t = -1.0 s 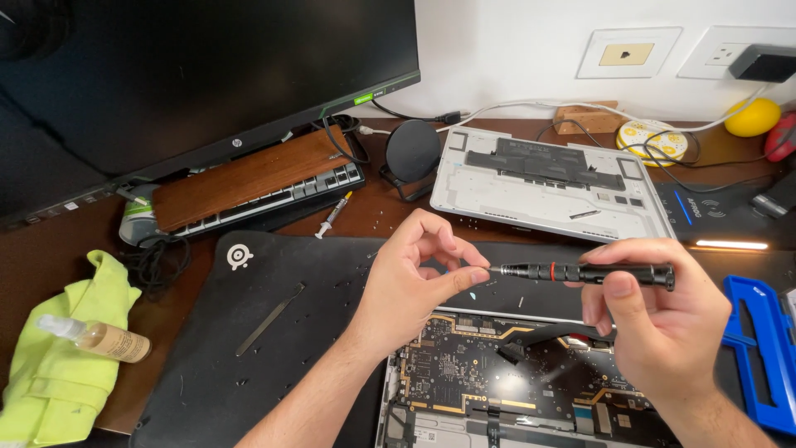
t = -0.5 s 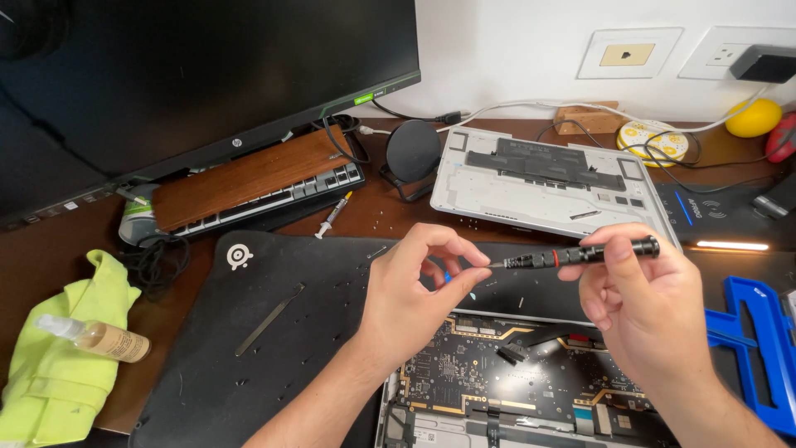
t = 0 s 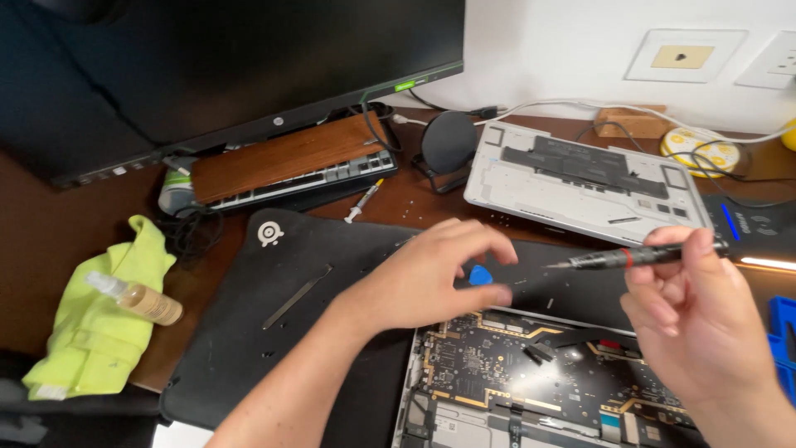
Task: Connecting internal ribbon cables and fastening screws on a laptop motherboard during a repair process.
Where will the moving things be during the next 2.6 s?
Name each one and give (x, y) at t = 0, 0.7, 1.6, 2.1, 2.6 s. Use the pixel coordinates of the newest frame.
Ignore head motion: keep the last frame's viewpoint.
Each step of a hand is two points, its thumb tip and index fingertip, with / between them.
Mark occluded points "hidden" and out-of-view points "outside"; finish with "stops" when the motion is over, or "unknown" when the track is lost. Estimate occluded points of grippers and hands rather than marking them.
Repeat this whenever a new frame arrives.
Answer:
black precision screwdriver with red ring: (649, 255) (546, 371) (548, 404) (533, 433) (531, 436)
left hand: (510, 296)/(513, 270) (414, 403)/(483, 296) (418, 417)/(491, 306) (414, 416)/(484, 305) (415, 418)/(484, 305)
right hand: (701, 234)/(655, 241) (555, 368)/(548, 357) (559, 404)/(552, 380) (535, 433)/(543, 413) (535, 440)/(538, 416)

